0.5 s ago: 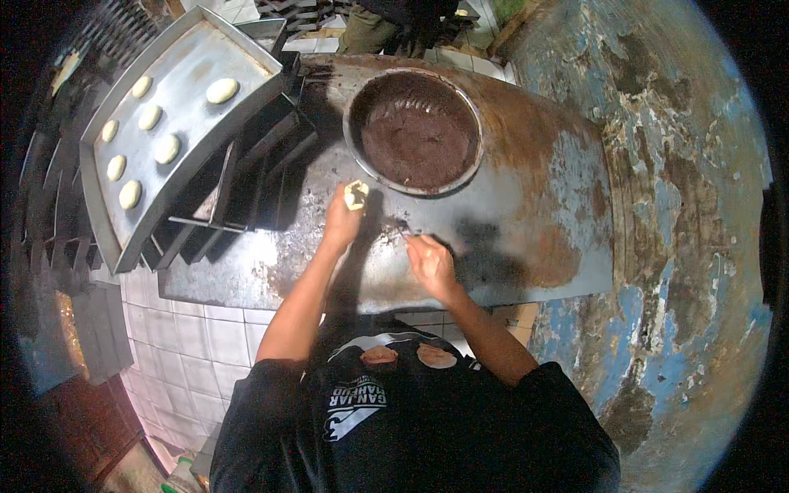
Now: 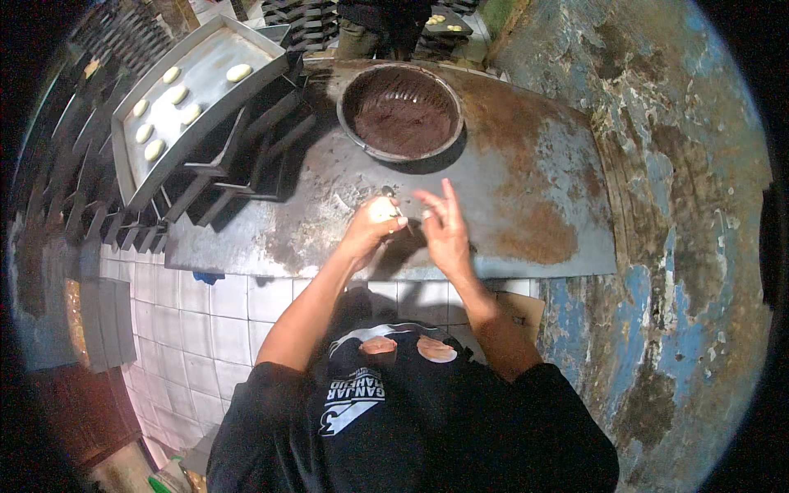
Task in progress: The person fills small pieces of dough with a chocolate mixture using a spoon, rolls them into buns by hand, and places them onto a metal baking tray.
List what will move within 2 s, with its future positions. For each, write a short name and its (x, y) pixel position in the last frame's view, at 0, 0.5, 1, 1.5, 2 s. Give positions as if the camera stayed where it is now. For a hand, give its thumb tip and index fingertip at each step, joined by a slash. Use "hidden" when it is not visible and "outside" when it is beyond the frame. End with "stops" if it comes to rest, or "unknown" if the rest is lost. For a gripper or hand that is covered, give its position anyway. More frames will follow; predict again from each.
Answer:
chocolate-filled dough piece: (382, 210) (398, 232) (345, 266) (254, 245) (136, 181)
left hand: (405, 223)/(396, 205) (409, 233)/(403, 216) (364, 263)/(343, 213) (233, 234)/(267, 193) (126, 183)/(126, 149)
right hand: (423, 217)/(438, 183) (415, 225)/(427, 197) (355, 259)/(340, 225) (260, 253)/(260, 229) (144, 164)/(145, 167)

